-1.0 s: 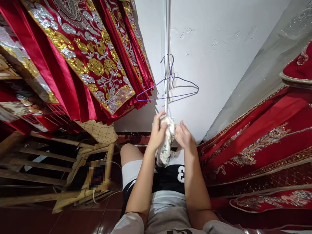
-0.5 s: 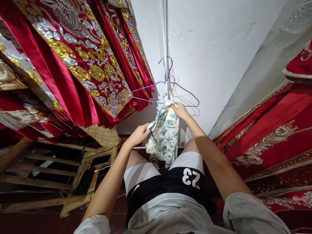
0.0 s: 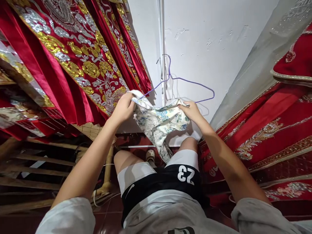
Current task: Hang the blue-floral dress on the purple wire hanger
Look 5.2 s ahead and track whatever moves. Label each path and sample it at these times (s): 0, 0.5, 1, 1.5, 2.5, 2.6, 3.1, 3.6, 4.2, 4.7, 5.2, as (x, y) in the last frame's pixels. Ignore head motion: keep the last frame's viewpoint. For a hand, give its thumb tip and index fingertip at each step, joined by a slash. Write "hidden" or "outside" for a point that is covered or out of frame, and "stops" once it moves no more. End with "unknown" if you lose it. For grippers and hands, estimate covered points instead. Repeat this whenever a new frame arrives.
blue floral dress: (161, 125) (168, 124) (163, 126) (170, 129) (160, 124) (162, 123) (166, 120) (162, 123) (162, 118) (164, 119) (161, 120)
purple wire hanger: (171, 88) (165, 87) (164, 85) (165, 91) (151, 78) (156, 78) (160, 86) (159, 87) stops
left hand: (135, 101)/(138, 102) (140, 91)/(143, 90) (140, 86)/(140, 91) (165, 85)/(159, 93) (143, 77)/(146, 72) (148, 75)/(153, 73) (153, 84)/(157, 85) (151, 85)/(158, 84) (162, 137)/(160, 134) (164, 141)/(162, 140) (164, 150)/(160, 151)
right hand: (177, 107)/(181, 111) (194, 101)/(197, 98) (185, 94)/(189, 95) (194, 102)/(194, 108) (167, 74)/(173, 78) (173, 75)/(178, 79) (163, 119)/(165, 127) (162, 119)/(162, 126) (160, 132)/(161, 138) (162, 128)/(163, 134) (162, 101)/(161, 105)

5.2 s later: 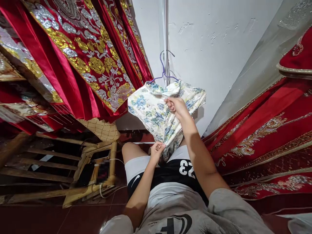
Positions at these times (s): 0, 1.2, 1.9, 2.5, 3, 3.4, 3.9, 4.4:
blue floral dress: (165, 116) (166, 115) (173, 133) (162, 131) (164, 125) (163, 123) (167, 122) (168, 119)
purple wire hanger: (164, 78) (164, 78) (164, 78) (164, 78) (164, 78) (172, 85) (166, 82) (165, 80)
right hand: (166, 97)/(165, 101) (166, 124)/(165, 128) (172, 111)/(168, 113) (174, 103)/(167, 99) (182, 103)/(180, 106) (180, 107)/(176, 108) (194, 95)/(195, 90) (198, 79)/(194, 81)

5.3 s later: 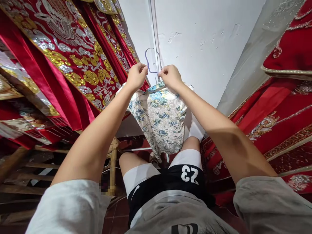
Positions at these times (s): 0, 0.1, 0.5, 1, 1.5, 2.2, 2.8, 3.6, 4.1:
blue floral dress: (161, 119) (161, 119) (161, 124) (173, 156) (163, 126) (166, 124) (169, 119) (163, 119) (168, 118)
purple wire hanger: (151, 76) (150, 73) (142, 84) (172, 106) (167, 88) (162, 89) stops
left hand: (148, 66)/(148, 71) (149, 64)/(148, 69) (142, 72)/(139, 79) (173, 81)/(168, 90) (169, 71)/(166, 76) (149, 103)/(145, 100) (160, 116)/(161, 117) (159, 132)/(156, 127) (167, 134)/(167, 135)
right hand: (156, 71)/(159, 76) (155, 71)/(158, 76) (153, 83)/(155, 87) (171, 94)/(166, 93) (175, 82)/(174, 88) (173, 98)/(171, 91) (168, 130)/(167, 133) (165, 129)/(167, 134) (168, 127)/(168, 131)

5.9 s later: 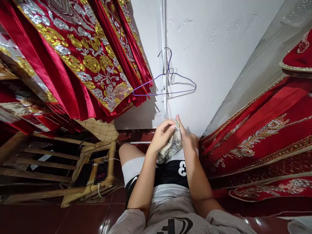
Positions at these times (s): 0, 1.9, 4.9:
blue floral dress: (170, 144) (170, 118) (167, 115)
purple wire hanger: (167, 83) (164, 78) (157, 81)
left hand: (175, 126)/(176, 128) (143, 79)/(146, 80) (153, 103)/(153, 99)
right hand: (166, 124)/(162, 123) (185, 82)/(184, 90) (167, 124)/(165, 129)

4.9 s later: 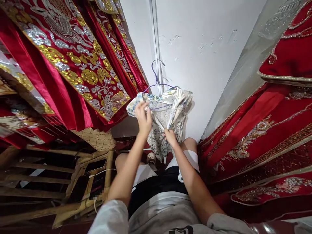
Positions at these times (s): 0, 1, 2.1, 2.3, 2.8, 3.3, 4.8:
blue floral dress: (164, 122) (163, 120) (164, 120) (164, 121) (170, 126) (166, 145) (163, 124)
left hand: (149, 111)/(150, 106) (167, 139)/(166, 145) (127, 114)/(129, 115) (137, 126)/(138, 126) (148, 124)/(150, 131) (165, 122)/(169, 123) (132, 96)/(133, 94)
right hand: (164, 130)/(163, 135) (157, 89)/(160, 94) (161, 131)/(161, 136) (165, 132)/(165, 137) (168, 128)/(167, 135) unknown

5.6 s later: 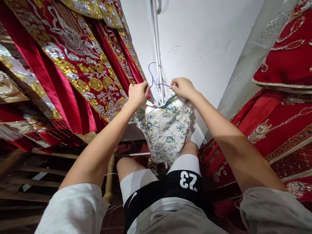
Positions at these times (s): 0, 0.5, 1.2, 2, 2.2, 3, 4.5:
blue floral dress: (164, 128) (168, 150) (145, 153) (165, 127) (166, 126) (163, 127) (166, 124)
purple wire hanger: (156, 88) (160, 128) (151, 116) (167, 90) (165, 89) (162, 94) (162, 94)
left hand: (149, 87)/(149, 90) (153, 117)/(152, 119) (162, 99)/(156, 110) (167, 85)/(168, 77) (165, 82)/(165, 76) (156, 112)/(152, 111) (167, 140)/(166, 143)
right hand: (167, 88)/(169, 90) (154, 116)/(156, 117) (169, 110)/(171, 111) (183, 89)/(188, 96) (181, 89)/(186, 97) (168, 121)/(168, 113) (166, 127)/(166, 131)

